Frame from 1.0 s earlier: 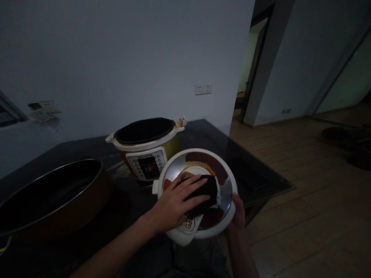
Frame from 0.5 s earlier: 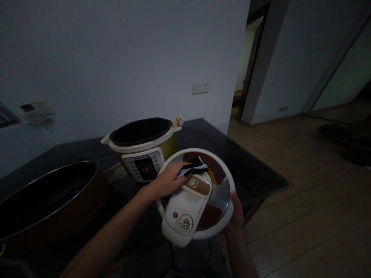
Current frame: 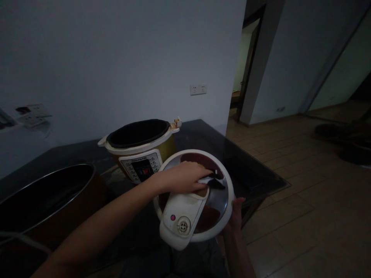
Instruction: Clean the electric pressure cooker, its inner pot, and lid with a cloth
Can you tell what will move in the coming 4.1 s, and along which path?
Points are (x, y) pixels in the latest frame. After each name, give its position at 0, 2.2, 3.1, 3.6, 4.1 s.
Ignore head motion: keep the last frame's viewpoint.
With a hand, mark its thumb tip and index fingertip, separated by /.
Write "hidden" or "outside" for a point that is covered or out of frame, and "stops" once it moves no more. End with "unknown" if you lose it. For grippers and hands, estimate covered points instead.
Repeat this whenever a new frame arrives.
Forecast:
black cleaning cloth: (212, 181) (218, 225) (212, 215) (229, 184) (223, 217)
left hand: (204, 181)/(210, 179) (209, 251)/(221, 237) (219, 235)/(221, 207) (236, 201)/(232, 186) (225, 259)/(230, 230)

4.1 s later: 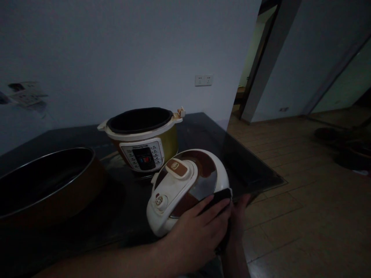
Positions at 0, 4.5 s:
white and brown pressure cooker lid: (190, 189) (191, 199)
left hand: (221, 245)/(228, 219) (177, 197)/(187, 195)
right hand: (233, 191)/(218, 184) (232, 238)/(183, 228)

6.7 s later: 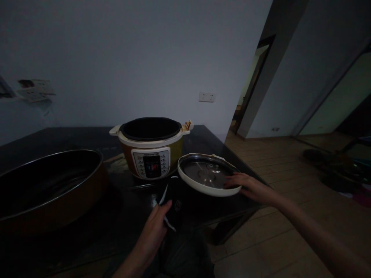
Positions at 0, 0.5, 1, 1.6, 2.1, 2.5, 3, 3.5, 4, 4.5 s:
white and brown pressure cooker lid: (209, 175) (211, 167) (216, 169) (217, 168) stops
black cleaning cloth: (174, 207) (189, 198) (193, 199) (184, 201) (176, 206) (163, 192) (163, 169) (163, 151) (164, 136) (144, 140)
left hand: (171, 202)/(173, 198) (185, 187)/(190, 185) (189, 187)/(194, 184) (178, 187)/(182, 186) (167, 191)/(167, 191) (165, 194)/(166, 188) (150, 148)/(158, 147) (129, 156)/(136, 145) (131, 160)/(136, 144) (129, 152)/(127, 135)
right hand: (234, 189)/(224, 187) (236, 178)/(226, 172) (242, 178)/(232, 173) (252, 180)/(239, 168) (210, 207)/(200, 197) (170, 200)/(169, 180) unknown

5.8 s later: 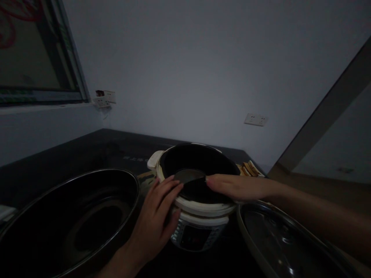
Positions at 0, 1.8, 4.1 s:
black cleaning cloth: (203, 190) (223, 188) hidden
left hand: (173, 206)/(183, 187) (170, 212)/(176, 190) (172, 214)/(177, 191)
right hand: (197, 183)/(194, 202) (219, 197)/(221, 195) unknown

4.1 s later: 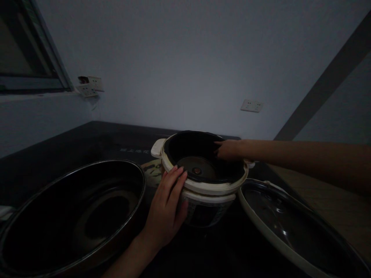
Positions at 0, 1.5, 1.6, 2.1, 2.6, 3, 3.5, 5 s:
black cleaning cloth: hidden (228, 171) (230, 170) (189, 173) (188, 174) (187, 175) (178, 163) (178, 158)
left hand: (182, 197)/(187, 174) (181, 197)/(186, 174) (181, 197)/(186, 175) (181, 198)/(184, 175) (182, 199)/(184, 176) (179, 199)/(181, 177) (175, 199)/(181, 178) (176, 197)/(179, 180)

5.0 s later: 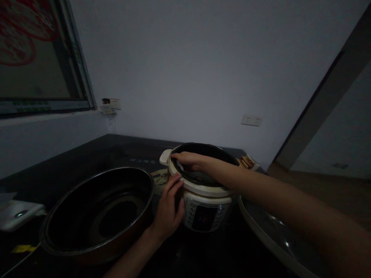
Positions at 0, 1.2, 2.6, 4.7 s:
black cleaning cloth: (183, 166) (182, 158) (183, 152) (193, 162)
right hand: (170, 156)/(170, 164) (169, 141)/(166, 152) (173, 144)/(176, 144) (185, 157)/(187, 156)

